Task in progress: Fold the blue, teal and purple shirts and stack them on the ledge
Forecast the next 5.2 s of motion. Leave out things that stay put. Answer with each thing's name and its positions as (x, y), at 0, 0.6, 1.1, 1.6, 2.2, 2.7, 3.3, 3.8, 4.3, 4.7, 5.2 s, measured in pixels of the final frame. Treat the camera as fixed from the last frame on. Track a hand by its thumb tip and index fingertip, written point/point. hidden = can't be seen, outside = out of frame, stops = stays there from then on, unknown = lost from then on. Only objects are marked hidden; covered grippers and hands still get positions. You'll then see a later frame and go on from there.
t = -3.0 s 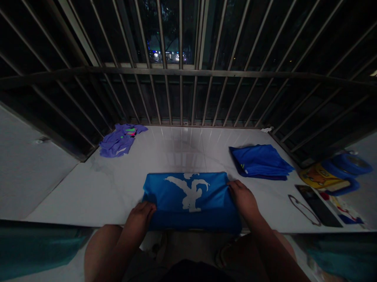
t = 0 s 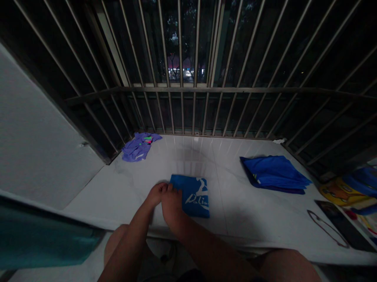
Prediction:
teal shirt with white print: (190, 196) (192, 198) (207, 208) (215, 211) (258, 189) (279, 169) (280, 172) stops
purple T-shirt: (139, 147) (139, 147) (139, 147) (139, 147) (139, 147) (139, 147) (139, 147) (139, 147) (144, 148) (171, 170) (185, 201)
left hand: (170, 188)/(167, 191) (171, 192)/(170, 185) (207, 256)/(212, 227) (217, 231)/(225, 223) (194, 211)/(192, 198) (194, 210)/(192, 197) (161, 168)/(156, 163) (163, 167)/(152, 164) (165, 160)/(162, 160) (189, 204)/(191, 195) (173, 230)/(177, 218)
right hand: (165, 193)/(161, 188) (176, 230)/(178, 226) (238, 220)/(230, 215) (232, 209)/(233, 206) (255, 167)/(260, 166) (284, 146)/(291, 150) (226, 210)/(225, 202) (228, 211)/(226, 201) (228, 210)/(226, 201) (228, 210)/(226, 200) (210, 229)/(201, 220)

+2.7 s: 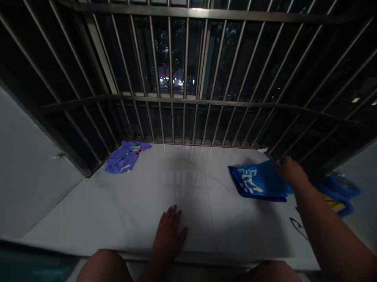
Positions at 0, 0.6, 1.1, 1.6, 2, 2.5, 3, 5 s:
purple T-shirt: (125, 157) (125, 157) (125, 157) (130, 159) (158, 183) (172, 218) outside outside
left hand: (182, 227)/(180, 211) (148, 181)/(142, 176) (150, 179)/(139, 176) (153, 172)/(149, 172) (176, 220)/(179, 210) (157, 253)/(163, 238) unknown
right hand: (265, 157)/(271, 161) (214, 224)/(214, 215) (217, 225)/(215, 214) (217, 224)/(214, 213) (216, 223)/(214, 213) (198, 248)/(189, 237) (222, 281)/(221, 274) outside

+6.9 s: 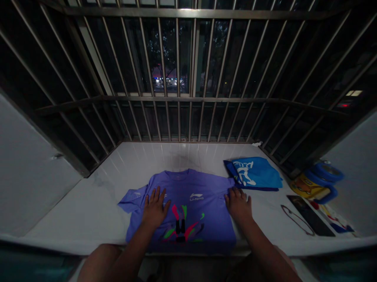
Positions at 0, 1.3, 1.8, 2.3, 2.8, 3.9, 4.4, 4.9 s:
left hand: (168, 201)/(165, 189) (148, 221)/(149, 208) (134, 220)/(141, 218) (134, 219)/(141, 216) (132, 223)/(141, 221) (135, 203)/(139, 195) (134, 207)/(135, 208) (131, 210)/(133, 210)
right hand: (226, 195)/(228, 187) (182, 198)/(183, 186) (183, 196)/(184, 187) (167, 200)/(167, 201) (176, 210)/(177, 207) (164, 180)/(167, 170) (170, 199)/(172, 193) (173, 208)/(171, 204)

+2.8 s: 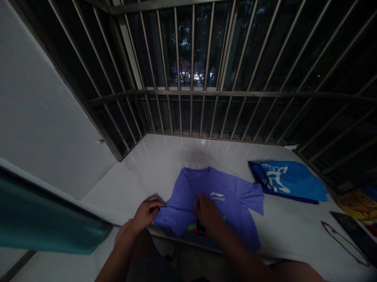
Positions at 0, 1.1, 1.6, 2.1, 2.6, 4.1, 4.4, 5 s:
purple T-shirt: (207, 209) (199, 204) (200, 206) (201, 205) (200, 206) (203, 206) (204, 206) (193, 203)
left hand: (157, 208)/(164, 207) (159, 191)/(162, 184) (158, 194)/(159, 195) (156, 196)/(158, 196) (155, 197)/(157, 197) (152, 192)/(158, 191) (176, 188)/(183, 181) (180, 179)/(179, 170)
right hand: (196, 203)/(197, 201) (185, 174)/(187, 165) (191, 192)/(193, 187) (194, 202)/(191, 198) (183, 168)/(188, 169) (174, 218)/(175, 217) (181, 214)/(181, 208) (241, 187)/(248, 189)

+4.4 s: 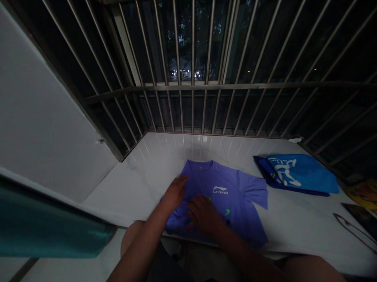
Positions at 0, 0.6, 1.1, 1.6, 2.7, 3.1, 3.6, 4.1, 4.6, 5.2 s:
purple T-shirt: (212, 204) (200, 201) (195, 199) (198, 200) (199, 199) (198, 199) (200, 200) (198, 201) (199, 205) (214, 206)
left hand: (182, 186)/(189, 179) (185, 177)/(183, 168) (205, 157)/(205, 163) (209, 166)/(205, 158) (224, 205)/(226, 208) (229, 217)/(235, 214) (198, 182)/(202, 181) (187, 160)/(184, 160) (171, 203)/(178, 201) (206, 194)/(205, 181)
right hand: (189, 212)/(188, 207) (249, 182)/(256, 184) (218, 199)/(213, 196) (234, 207)/(230, 199) (237, 199)/(234, 191) (245, 197)/(239, 191) (230, 203)/(227, 191) (207, 158)/(209, 158) (222, 213)/(215, 207) (228, 198)/(227, 184)

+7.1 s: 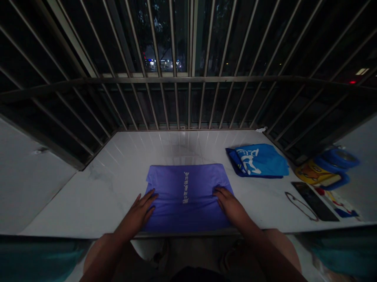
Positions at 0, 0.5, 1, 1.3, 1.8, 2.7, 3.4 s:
purple T-shirt: (187, 197) (188, 195) (189, 196) (188, 196) (188, 200) (186, 185) (187, 191)
left hand: (152, 207)/(158, 196) (149, 205)/(153, 197) (159, 203)/(164, 198) (155, 220)/(158, 206) (149, 226)/(153, 213) (158, 185)/(161, 184) (149, 220)/(156, 208)
right hand: (219, 199)/(211, 195) (222, 195)/(214, 191) (227, 177)/(221, 175) (229, 192)/(224, 185) (229, 219)/(223, 205) (214, 181)/(212, 182) (223, 211)/(217, 205)

